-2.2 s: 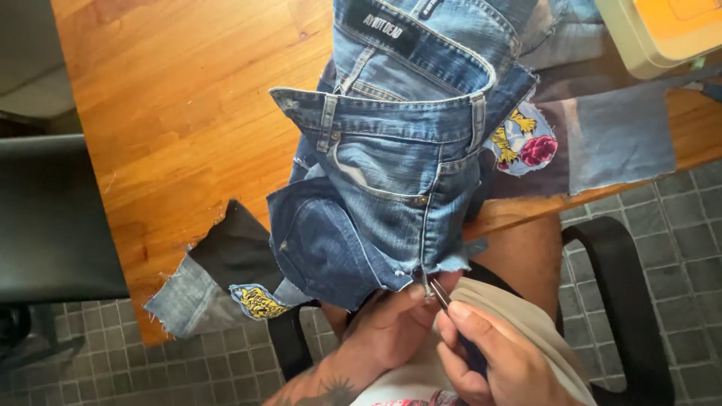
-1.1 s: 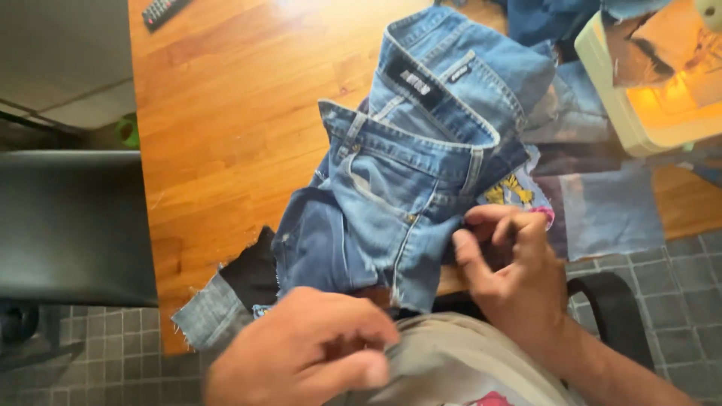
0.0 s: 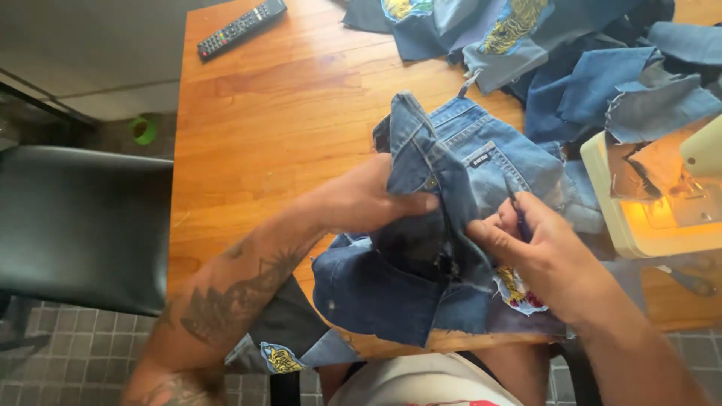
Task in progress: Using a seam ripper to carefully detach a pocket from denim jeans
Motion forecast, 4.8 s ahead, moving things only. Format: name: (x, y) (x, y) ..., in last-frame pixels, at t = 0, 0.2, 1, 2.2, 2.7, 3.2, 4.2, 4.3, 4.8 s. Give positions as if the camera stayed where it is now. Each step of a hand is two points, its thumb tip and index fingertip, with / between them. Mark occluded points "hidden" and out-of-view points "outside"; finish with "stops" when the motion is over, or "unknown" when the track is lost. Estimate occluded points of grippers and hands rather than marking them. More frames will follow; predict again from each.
blue denim jeans: (440, 214) (435, 213) (444, 207) (439, 219) (439, 227) (423, 230) (448, 210) (450, 209) (453, 202)
dark-handled seam ripper: (518, 212) (559, 170) (546, 206) (464, 316) (478, 304) (483, 316) (487, 319) (482, 319) (464, 321)
left hand: (435, 202)/(435, 195) (442, 191)/(417, 187) (457, 274)/(453, 222) (445, 294)/(448, 255) (446, 291)/(447, 237) (443, 303)/(460, 291) (451, 281)/(460, 284) (487, 330)/(461, 286) (449, 287)/(455, 288)
right hand: (473, 225)/(513, 235) (497, 190)/(546, 180) (490, 205)/(531, 212) (472, 321)/(478, 355) (485, 295)/(490, 340) (483, 299)/(482, 340) (488, 306)/(477, 338) (482, 306)/(473, 339) (466, 319)/(461, 351)

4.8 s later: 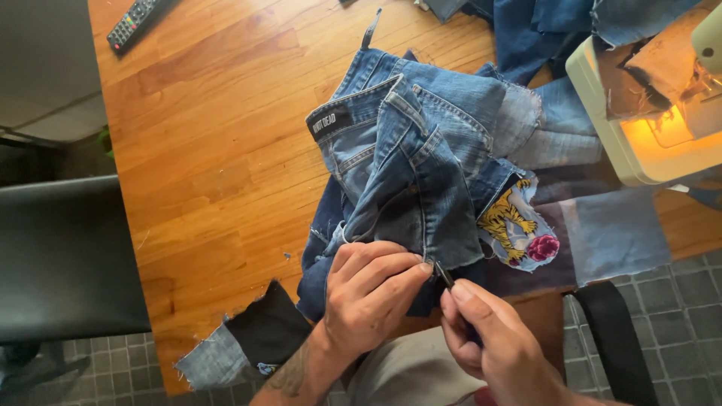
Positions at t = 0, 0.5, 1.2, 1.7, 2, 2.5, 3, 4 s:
blue denim jeans: (408, 169) (402, 172) (393, 178) (399, 178) (401, 178) (403, 181) stops
dark-handled seam ripper: (453, 293) (439, 288) (433, 289) (435, 294) (434, 291) (433, 299) (432, 295) (423, 278)
left hand: (419, 271)/(427, 269) (412, 286)/(424, 276) (406, 307)/(414, 283) (394, 292)/(416, 289) (395, 292)/(415, 288) (391, 287)/(411, 290) (392, 287)/(410, 288) (399, 287)/(408, 292)
right hand: (455, 290)/(455, 325) (440, 278)/(444, 315) (435, 280)/(444, 316) (438, 283)/(443, 318) (436, 284)/(441, 319) (437, 288)/(436, 323) (435, 288)/(436, 325) (426, 283)/(428, 318)

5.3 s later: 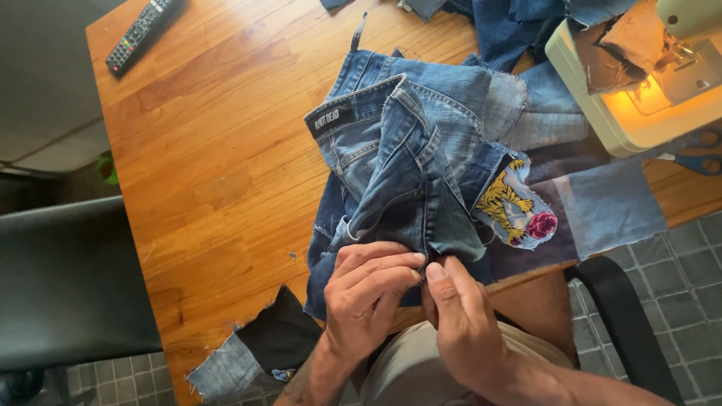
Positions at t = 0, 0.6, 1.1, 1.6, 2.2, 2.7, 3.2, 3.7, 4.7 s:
blue denim jeans: (406, 167) (404, 167) (408, 166) (409, 168) (413, 164) (420, 162) (411, 160) (413, 164) (417, 162)
dark-handled seam ripper: (432, 262) (432, 264) (450, 264) (486, 254) (522, 232) (537, 236) (494, 269) (463, 292) (452, 278)
left hand: (404, 272)/(416, 280) (403, 272)/(415, 281) (411, 274)/(428, 279) (481, 257)/(437, 206) (465, 224)/(445, 201) (463, 224)/(451, 222) (446, 230)/(438, 227) (440, 240)/(436, 230) (438, 266)/(443, 238)
right hand: (434, 268)/(439, 303) (435, 271)/(439, 305) (454, 269)/(455, 296) (488, 259)/(491, 299) (475, 228)/(517, 233) (486, 231)/(533, 236) (533, 286)/(527, 280) (457, 267)/(460, 298) (451, 264)/(461, 297)

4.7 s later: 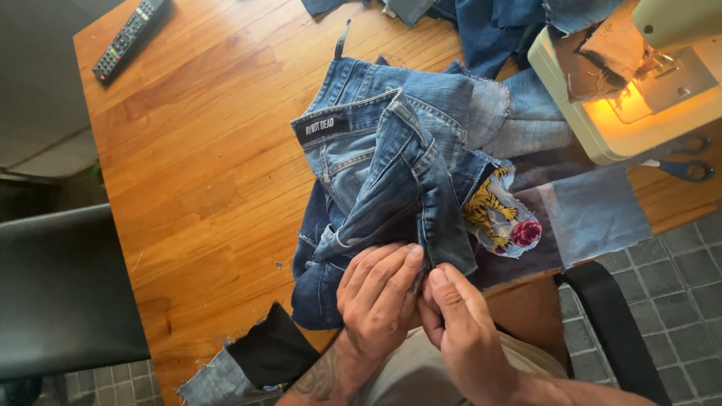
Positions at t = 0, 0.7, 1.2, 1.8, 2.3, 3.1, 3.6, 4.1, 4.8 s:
dark-handled seam ripper: (434, 288) (442, 302) (432, 264) (434, 264) (432, 260) (432, 262) stops
left hand: (413, 280)/(420, 250) (413, 272)/(420, 255) (417, 269)/(419, 257) (417, 272)/(418, 258) (417, 274)/(418, 258) (414, 276)/(417, 262) stops

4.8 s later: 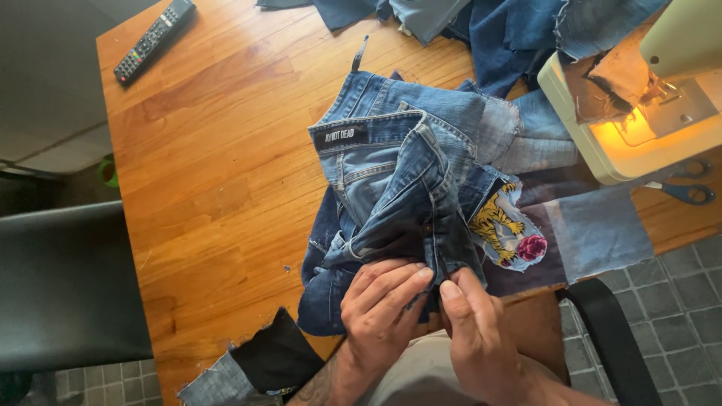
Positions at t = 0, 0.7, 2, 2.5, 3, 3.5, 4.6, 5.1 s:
dark-handled seam ripper: (444, 275) (446, 269) (444, 273) (442, 273) (443, 254) (441, 271) (447, 278) (445, 266)
left hand: (423, 286)/(428, 274) (424, 287)/(427, 277) (437, 265)/(426, 254) (436, 267)/(425, 261) (442, 273)/(432, 263) (439, 275)/(429, 266) (439, 274)/(429, 270) (440, 283)/(433, 271)
right hand: (451, 287)/(451, 313) (451, 280)/(454, 307) (449, 287)/(452, 306) (446, 285)/(446, 305) (448, 266)/(450, 288) (446, 284)/(448, 307) (446, 293)/(452, 304) (446, 280)/(453, 300)

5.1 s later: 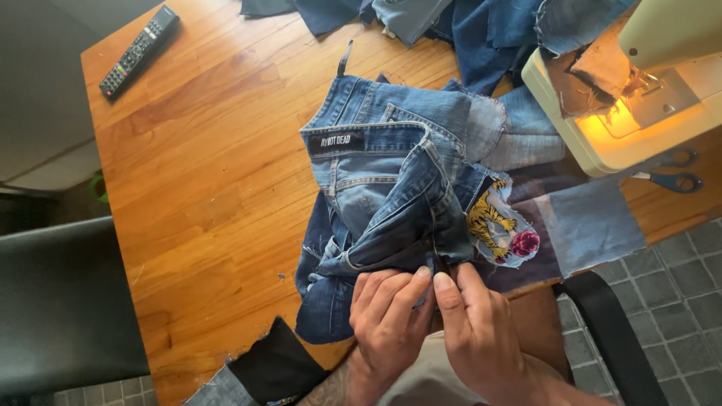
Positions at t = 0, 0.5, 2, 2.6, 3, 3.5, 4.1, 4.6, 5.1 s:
blue denim jeans: (398, 197) (398, 197) (399, 198) (404, 197) (407, 200) (411, 196) (400, 206) (390, 212) (383, 215)
dark-handled seam ripper: (440, 266) (437, 261) (441, 263) (451, 260) (451, 262) (446, 260) (441, 255) (450, 247) (456, 245)
left hand: (435, 284)/(426, 272) (435, 283)/(429, 275) (434, 293)/(429, 288) (421, 250)/(404, 226) (428, 235)/(386, 197) (434, 217)/(443, 201) (429, 233)/(427, 191) (427, 235)/(429, 190) (423, 240)/(431, 194)
right hand: (442, 281)/(450, 300) (444, 274)/(455, 299) (448, 273)/(455, 294) (456, 273)/(467, 292) (454, 276)/(466, 290) (446, 273)/(458, 281) (442, 273)/(457, 284) (450, 263)/(468, 275) (456, 263)/(468, 272)

